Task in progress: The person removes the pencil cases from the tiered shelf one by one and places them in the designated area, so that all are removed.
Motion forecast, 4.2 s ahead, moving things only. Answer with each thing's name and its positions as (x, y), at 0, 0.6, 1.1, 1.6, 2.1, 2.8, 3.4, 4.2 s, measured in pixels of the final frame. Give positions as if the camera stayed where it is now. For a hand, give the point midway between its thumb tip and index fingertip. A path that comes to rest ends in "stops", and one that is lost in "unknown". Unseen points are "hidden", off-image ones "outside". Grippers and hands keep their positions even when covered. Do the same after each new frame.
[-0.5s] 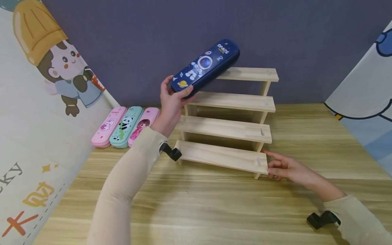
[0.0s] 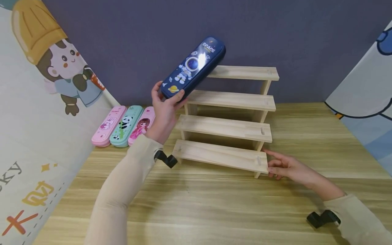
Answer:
dark blue astronaut pencil case: (192, 69) (175, 74) (163, 83) (156, 90) (156, 101) (159, 118) (161, 128) (162, 128)
left hand: (174, 86) (160, 94) (150, 103) (145, 109) (146, 119) (151, 133) (153, 141) (155, 143)

